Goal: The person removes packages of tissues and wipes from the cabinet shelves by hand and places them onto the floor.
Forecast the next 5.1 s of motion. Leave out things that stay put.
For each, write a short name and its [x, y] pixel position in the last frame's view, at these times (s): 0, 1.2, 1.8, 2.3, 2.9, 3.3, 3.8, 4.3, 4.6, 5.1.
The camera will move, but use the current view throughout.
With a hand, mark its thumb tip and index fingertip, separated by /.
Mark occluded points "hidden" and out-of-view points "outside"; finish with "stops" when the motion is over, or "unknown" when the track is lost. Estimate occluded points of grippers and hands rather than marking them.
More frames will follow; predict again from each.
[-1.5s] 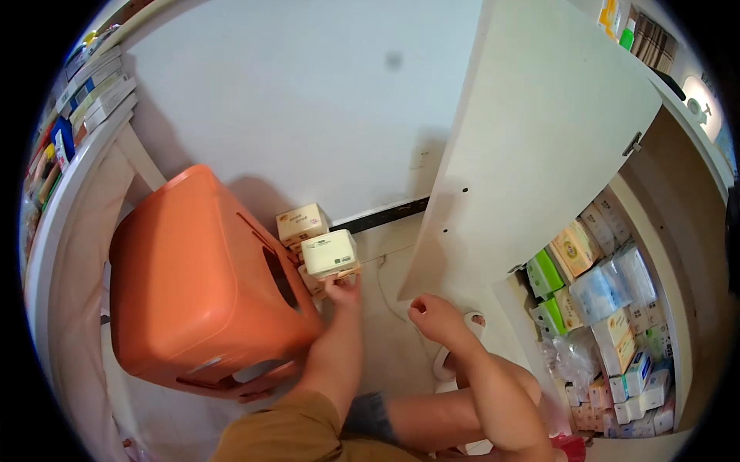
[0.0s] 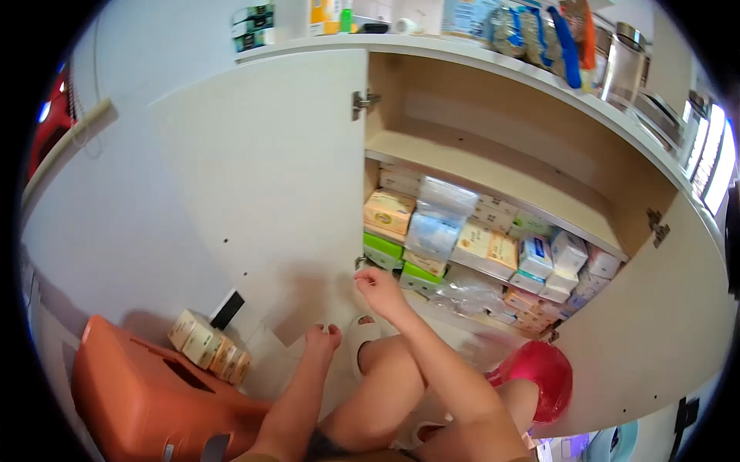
pink tissue pack with dark blue label: [535, 256] [536, 253] [537, 254] [528, 250] [514, 245] [484, 242] [287, 296] [208, 346] [186, 330] [178, 327]
blue and white tissue pack: [569, 251] [569, 252] [568, 252] [568, 249] [560, 244] [530, 241] [352, 272] [212, 330] [220, 326] [228, 336]
left hand: [315, 325]/[319, 326] [524, 250]/[523, 254] [532, 258]/[528, 260] [517, 258]/[519, 255] [507, 252]/[510, 247] [485, 242]/[480, 240] [266, 309]/[286, 296] [207, 344]/[214, 335] [184, 328]/[191, 337] [202, 338]/[206, 336]
right hand: [359, 278]/[359, 274] [567, 258]/[587, 263] [561, 258]/[568, 262] [552, 253]/[582, 252] [552, 251]/[577, 246] [540, 248]/[550, 247] [380, 269]/[377, 255] [229, 317]/[232, 310] [238, 317]/[239, 320] [246, 327]/[256, 323]

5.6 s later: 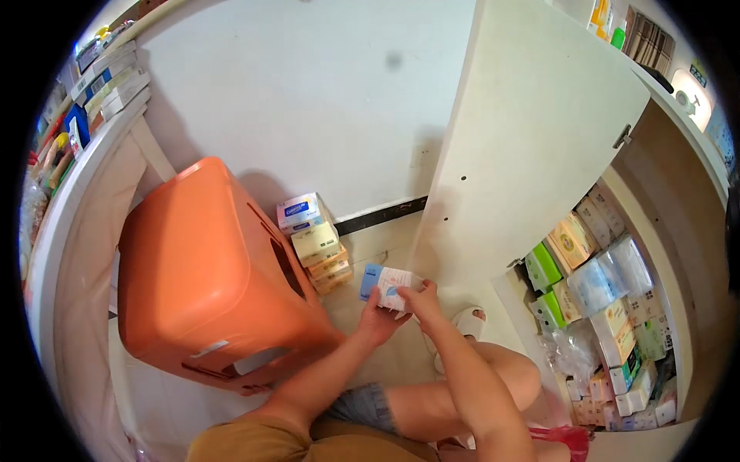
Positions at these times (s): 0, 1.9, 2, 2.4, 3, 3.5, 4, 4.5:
blue and white tissue pack: [391, 288] [335, 293] stops
left hand: [374, 285]/[393, 284] [360, 319]/[357, 310] [377, 304]/[374, 303] [523, 289]/[520, 286] [608, 321]/[601, 321] [612, 313]/[604, 321] [617, 313]/[612, 321] [619, 316]/[608, 324]
right hand: [401, 285]/[425, 278] [409, 303]/[412, 291] [420, 297]/[423, 285] [578, 314]/[580, 303] [621, 360]/[615, 356] [626, 353]/[610, 350] [636, 343]/[620, 340] [637, 350]/[624, 346]

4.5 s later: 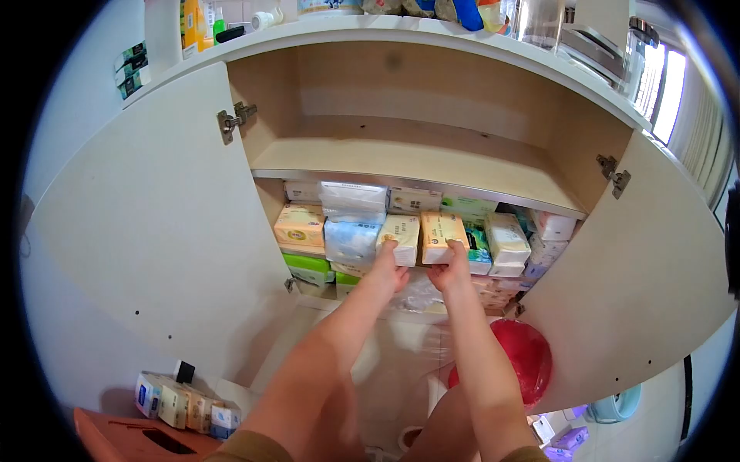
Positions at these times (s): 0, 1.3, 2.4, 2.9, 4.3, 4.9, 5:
cream tissue pack with gold emblem: [399, 239] [348, 252] [234, 427] [212, 424] hidden hidden hidden
orange tissue pack: [444, 237] [396, 255] [220, 407] [200, 417] stops
left hand: [395, 236]/[400, 247] [356, 253]/[348, 239] [215, 418]/[226, 402] [198, 424]/[205, 420] [336, 274]/[340, 276] [448, 254]/[452, 256] [455, 256]/[460, 258]
right hand: [449, 235]/[438, 243] [426, 247]/[403, 248] [221, 406]/[236, 372] [249, 402]/[257, 383] [412, 273]/[408, 271] [512, 252]/[505, 256] [514, 249]/[506, 258]

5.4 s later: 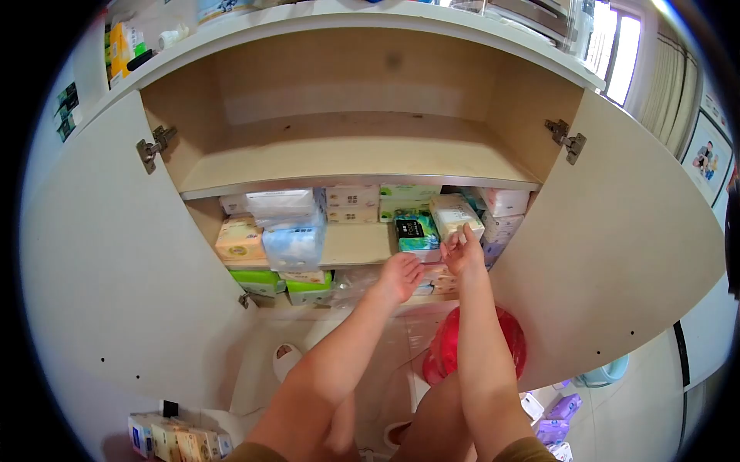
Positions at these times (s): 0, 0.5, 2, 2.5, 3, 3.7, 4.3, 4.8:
cream and white Face tissue pack: [456, 218] [418, 231] [380, 241] [362, 249] [283, 251] [199, 440] [188, 448] [187, 447]
cream and white Face tissue pack: [463, 244] [463, 244] [458, 232] [386, 231] [320, 237] [181, 424] [172, 442] [173, 440]
left hand: [408, 251]/[415, 252] [409, 238]/[417, 245] [381, 247]/[385, 238] [370, 257]/[374, 241] [293, 259]/[295, 244] [175, 440]/[179, 420] [170, 456]/[172, 442] [171, 459]/[171, 445]
right hand: [466, 219]/[458, 229] [443, 236]/[446, 246] [468, 239]/[458, 236] [416, 246]/[405, 243] [349, 262]/[351, 236] [184, 427]/[177, 393] [173, 434]/[181, 430] [184, 424]/[192, 423]

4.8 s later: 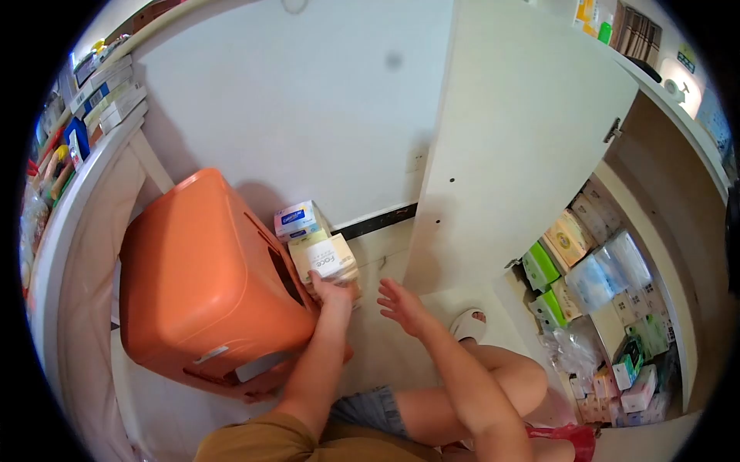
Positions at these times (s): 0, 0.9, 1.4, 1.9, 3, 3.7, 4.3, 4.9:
cream and white Face tissue pack: [330, 259] [315, 251] stops
green floral Face tissue pack: [629, 365] [629, 365] [629, 365] [628, 362] [623, 354] [643, 382] [628, 453] hidden
pink and white tissue pack: [639, 389] [639, 389] [639, 389] [644, 385] [635, 383] [625, 407] outside outside
left hand: [310, 267]/[324, 260] [559, 287]/[557, 285] [621, 341]/[612, 340] [629, 361]/[618, 359] [630, 350]/[622, 355] [644, 376]/[639, 382] [635, 452]/[631, 456] unknown
right hand: [390, 278]/[384, 279] [590, 308]/[581, 301] [638, 368]/[636, 364] [640, 386]/[652, 398] [631, 389]/[640, 398] [631, 407]/[628, 400] outside unknown

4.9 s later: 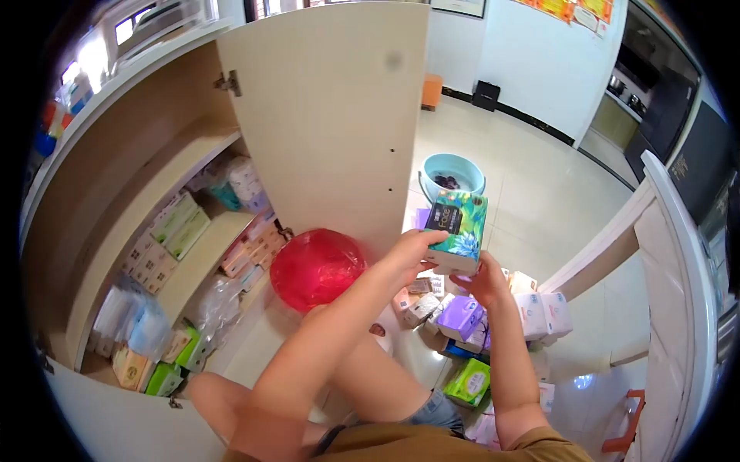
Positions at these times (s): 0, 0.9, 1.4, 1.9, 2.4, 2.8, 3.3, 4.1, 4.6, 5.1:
green floral Face tissue pack: [457, 229] [444, 273] [480, 284] [456, 283] stops
pink and white tissue pack: [456, 266] [437, 295] [470, 297] hidden hidden hidden hidden hidden hidden hidden
large light blue tissue pack: [118, 313] [118, 313] [118, 313] [118, 313] [118, 313] [118, 313] [118, 313] [114, 319] [115, 322] [136, 336]
left hand: [440, 234]/[442, 237] [432, 267]/[428, 265] [416, 262]/[413, 261] [407, 248]/[407, 243] [269, 256]/[271, 249] [203, 267]/[205, 260] [169, 267]/[157, 262] [101, 339]/[99, 336] [103, 352]/[106, 342] [110, 342]/[121, 331]
right hand: [473, 254]/[462, 252] [450, 279]/[446, 280] [477, 293]/[483, 294] [446, 280]/[452, 273] [325, 240]/[322, 234] [200, 240]/[197, 236] [182, 241]/[178, 229] [130, 312]/[121, 298] [130, 319]/[131, 317] [166, 332]/[170, 334]

